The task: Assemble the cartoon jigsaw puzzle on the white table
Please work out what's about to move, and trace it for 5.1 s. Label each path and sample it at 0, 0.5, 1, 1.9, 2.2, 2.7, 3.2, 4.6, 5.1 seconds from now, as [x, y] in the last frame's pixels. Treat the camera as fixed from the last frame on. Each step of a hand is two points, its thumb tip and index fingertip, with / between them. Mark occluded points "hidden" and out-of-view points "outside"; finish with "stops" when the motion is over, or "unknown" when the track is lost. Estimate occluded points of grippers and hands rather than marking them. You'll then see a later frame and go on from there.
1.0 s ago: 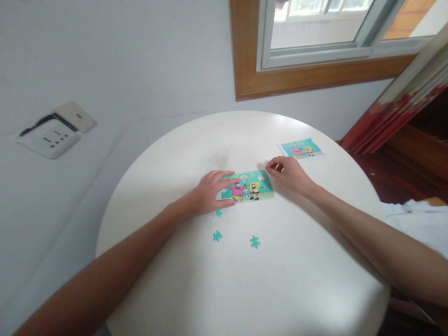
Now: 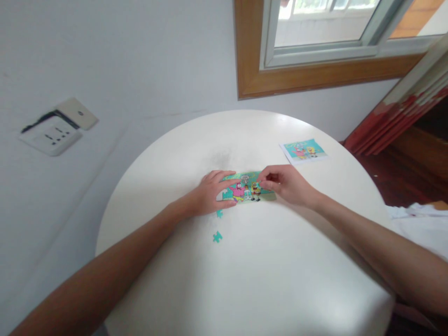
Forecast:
teal puzzle piece: [219, 214] [219, 214] [219, 214] [219, 214] [219, 214] [216, 203] [222, 182] [226, 181] [226, 183]
left hand: [235, 203]/[241, 182] [235, 202]/[241, 182] [235, 202]/[241, 182] [236, 203]/[241, 182] [229, 196]/[234, 182] [216, 210]/[217, 204] [223, 184]/[221, 183] [226, 184]/[226, 184] [226, 185]/[225, 183]
right hand: [260, 184]/[259, 186] [265, 175]/[264, 178] [270, 173]/[263, 175] [276, 176]/[262, 181] [276, 174]/[262, 177] [274, 173]/[262, 175] [272, 174]/[262, 176] [269, 177]/[259, 179] [269, 177]/[259, 180]

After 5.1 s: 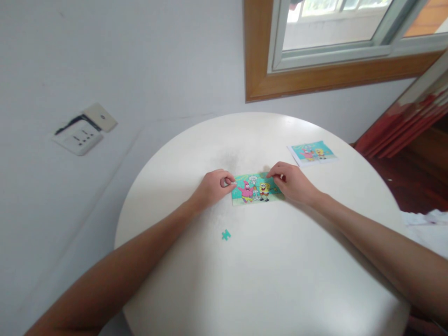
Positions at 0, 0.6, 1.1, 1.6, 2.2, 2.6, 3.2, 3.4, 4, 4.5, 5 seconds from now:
teal puzzle piece: [225, 235] [225, 235] [227, 236] [229, 206] [231, 179] [233, 179] [233, 178] [234, 179] [235, 178] hidden hidden
left hand: [234, 185]/[234, 183] [235, 186]/[232, 182] [224, 240]/[229, 238] [235, 218]/[235, 222] [233, 180]/[231, 184] [233, 182]/[231, 184] [233, 181]/[232, 180] [233, 182]/[235, 182] [231, 180]/[235, 182] [222, 179]/[234, 184] [229, 178]/[238, 172]

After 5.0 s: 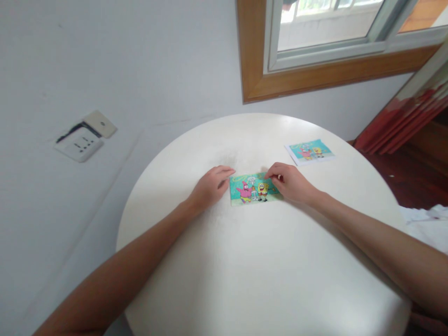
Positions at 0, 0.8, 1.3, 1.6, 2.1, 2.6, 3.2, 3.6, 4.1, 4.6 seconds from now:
cartoon jigsaw puzzle: [255, 189] [253, 188] [249, 188] [249, 190] [308, 203] [338, 179] [337, 179] [337, 179] [337, 179] [333, 177]
left hand: [227, 179]/[236, 173] [252, 213]/[254, 186] [246, 202]/[244, 178] [246, 204]/[247, 182] [308, 218]/[302, 191] [337, 192]/[326, 173] [269, 178]/[264, 161] [240, 198]/[237, 179] [240, 199]/[240, 179] [237, 195]/[238, 179]
right hand: [274, 178]/[265, 181] [253, 202]/[251, 180] [250, 201]/[253, 176] [251, 202]/[251, 180] [311, 218]/[305, 189] [336, 192]/[324, 169] [283, 188]/[279, 164] [247, 194]/[243, 177] [246, 194]/[243, 177] [325, 174]/[322, 161]

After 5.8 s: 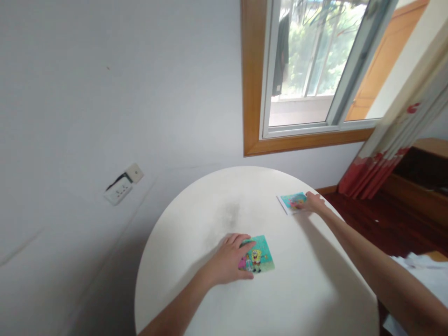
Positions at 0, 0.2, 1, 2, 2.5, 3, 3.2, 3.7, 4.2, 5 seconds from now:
cartoon jigsaw puzzle: [251, 256] [246, 263] [240, 272] [234, 259] [230, 261] [224, 261] [225, 257] [226, 253] [230, 225] [228, 230]
cartoon reference picture card: [294, 203] [285, 204] [190, 215] stops
left hand: [253, 283]/[257, 244] [249, 287]/[254, 249] [235, 294]/[237, 252] [220, 280]/[223, 242] [219, 283]/[227, 244] [227, 277]/[231, 246] [228, 267]/[227, 247] [225, 251]/[221, 250] [232, 228]/[234, 220] [225, 216]/[227, 214]
right hand: [295, 203]/[305, 197] [285, 205]/[292, 201] [200, 213]/[204, 199] [239, 270]/[237, 241] [231, 257]/[236, 252] [226, 259]/[227, 255] [223, 246]/[227, 247] [220, 266]/[228, 250] [233, 227]/[232, 224] [243, 205]/[243, 211]

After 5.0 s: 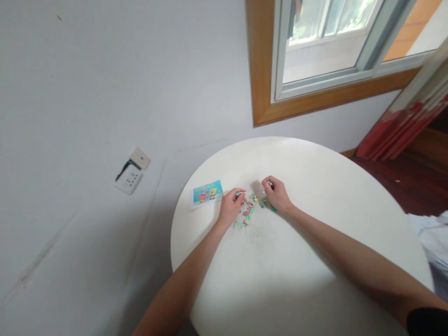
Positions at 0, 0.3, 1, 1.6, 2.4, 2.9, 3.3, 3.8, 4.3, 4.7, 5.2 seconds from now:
left hand: [245, 193]/[246, 191] [242, 193]/[247, 191] [255, 207]/[255, 193] [249, 202]/[252, 196] [248, 222]/[245, 199] [244, 202]/[248, 202] [236, 199]/[244, 191] [241, 199]/[244, 195] [239, 200]/[244, 193] [241, 196]/[245, 195] [256, 208]/[261, 202]
right hand: [263, 181]/[263, 186] [264, 180]/[265, 186] [253, 203]/[256, 201] [264, 185]/[260, 184] [260, 186]/[256, 186] [251, 202]/[250, 203] [260, 189]/[255, 192] [261, 191]/[255, 194] [262, 195]/[255, 198] [266, 187]/[261, 186] [262, 203]/[260, 204]

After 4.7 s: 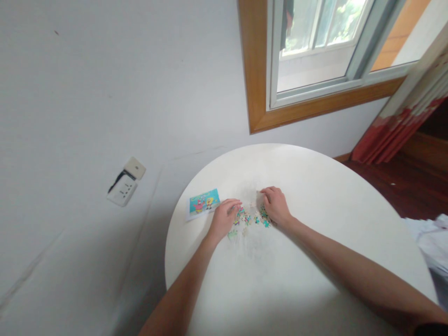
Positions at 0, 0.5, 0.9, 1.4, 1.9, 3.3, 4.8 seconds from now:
cartoon jigsaw puzzle: [249, 218] [256, 214] [254, 219] [254, 222] [255, 221] [259, 219] [255, 224]
left hand: [239, 206]/[243, 205] [255, 218]/[260, 211] [239, 208]/[247, 204] [240, 207]/[243, 203] [238, 204]/[243, 203] [235, 214]/[243, 212] [243, 243]/[247, 236]
right hand: [264, 196]/[259, 195] [260, 213]/[259, 213] [264, 193]/[261, 194] [261, 196]/[261, 200] [269, 205]/[265, 203] [280, 200]/[275, 198] [262, 221]/[258, 219]

